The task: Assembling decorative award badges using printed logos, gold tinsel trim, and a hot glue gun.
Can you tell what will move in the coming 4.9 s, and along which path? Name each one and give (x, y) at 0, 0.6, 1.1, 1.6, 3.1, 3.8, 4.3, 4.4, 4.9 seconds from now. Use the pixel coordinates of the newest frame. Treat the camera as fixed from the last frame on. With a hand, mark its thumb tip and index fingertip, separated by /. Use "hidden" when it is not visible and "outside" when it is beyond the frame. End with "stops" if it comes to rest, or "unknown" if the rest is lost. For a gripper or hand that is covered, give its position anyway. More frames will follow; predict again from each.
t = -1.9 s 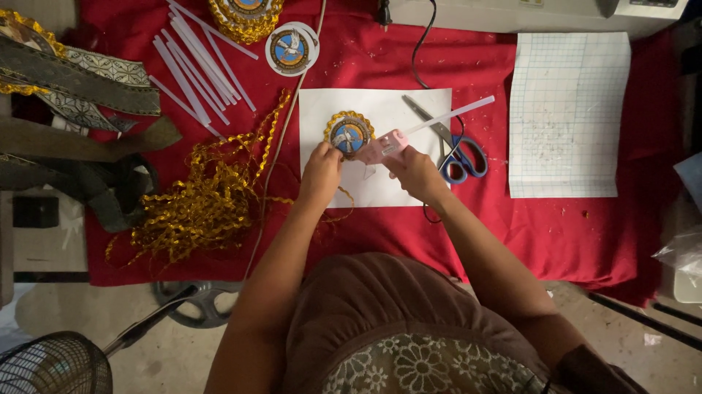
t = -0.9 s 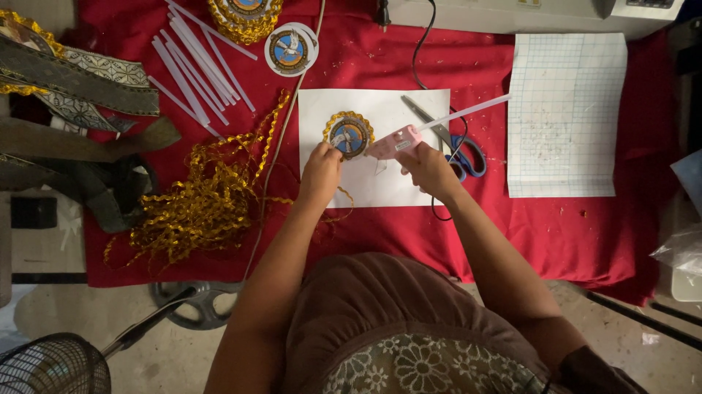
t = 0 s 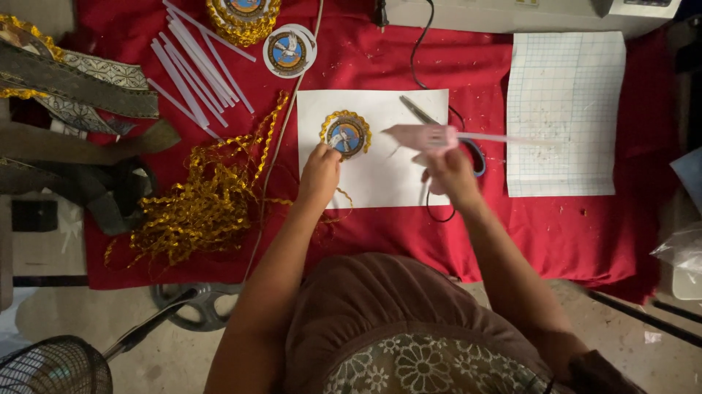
pink hot glue gun: (426, 138) (545, 163) stops
strand of gold tinsel trim: (343, 194) (343, 194) (358, 199) (354, 167) (364, 196) (367, 191) (365, 186) (366, 185) (369, 179)
left hand: (337, 162)/(337, 158) (337, 165)/(339, 158) (358, 170)/(351, 158) (341, 172)/(339, 160) (346, 174)/(350, 159) stops
right hand: (428, 154)/(423, 154) (549, 174)/(536, 174) (404, 175)/(398, 168) (362, 171)/(366, 172) (365, 155)/(375, 155) (370, 157)/(379, 156) (368, 150)/(378, 149) stops

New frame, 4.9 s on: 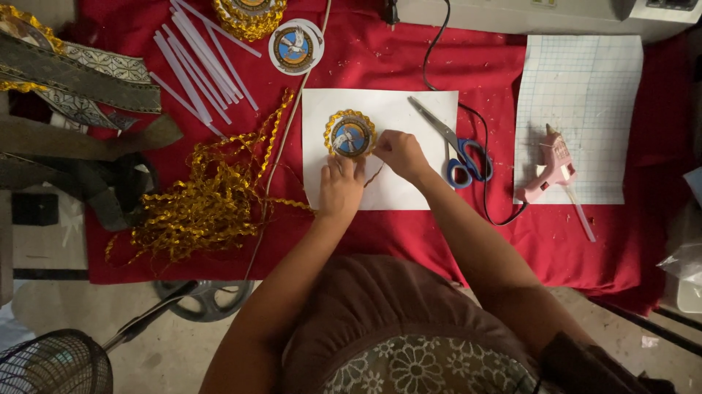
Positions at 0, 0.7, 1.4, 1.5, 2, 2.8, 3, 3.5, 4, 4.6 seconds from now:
strand of gold tinsel trim: (373, 177) (373, 176) (373, 175) (373, 175) (374, 176) (366, 178) (371, 173) (343, 193) (343, 193) (357, 182)
left hand: (353, 173)/(357, 154) (354, 170)/(360, 153) (355, 173)/(361, 153) (356, 173)/(362, 152) (356, 171)/(363, 153) (356, 153)/(361, 152) (372, 164)/(381, 162) (277, 175)/(291, 178) (309, 170)/(307, 161) (345, 143)/(340, 138)
right hand: (374, 150)/(380, 148) (374, 147)/(380, 143) (372, 149)/(378, 143) (371, 148)/(377, 144) (369, 152)/(379, 144) (459, 144)/(450, 154) (417, 154)/(413, 156) (376, 162)/(365, 157) (361, 182)/(355, 172) (383, 155)/(382, 145)

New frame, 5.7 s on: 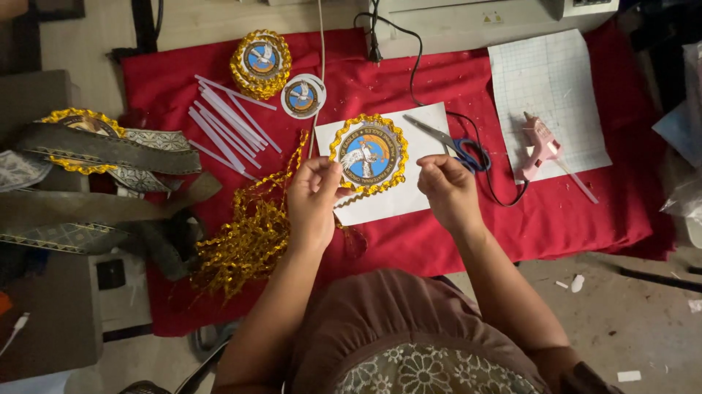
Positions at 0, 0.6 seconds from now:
round dove logo badge with gold edging: (369, 155) (384, 174)
strand of gold tinsel trim: (350, 201) (365, 221)
left hand: (336, 168)/(336, 168) (352, 174)/(346, 163)
right hand: (428, 167)/(422, 165) (396, 202)/(389, 187)

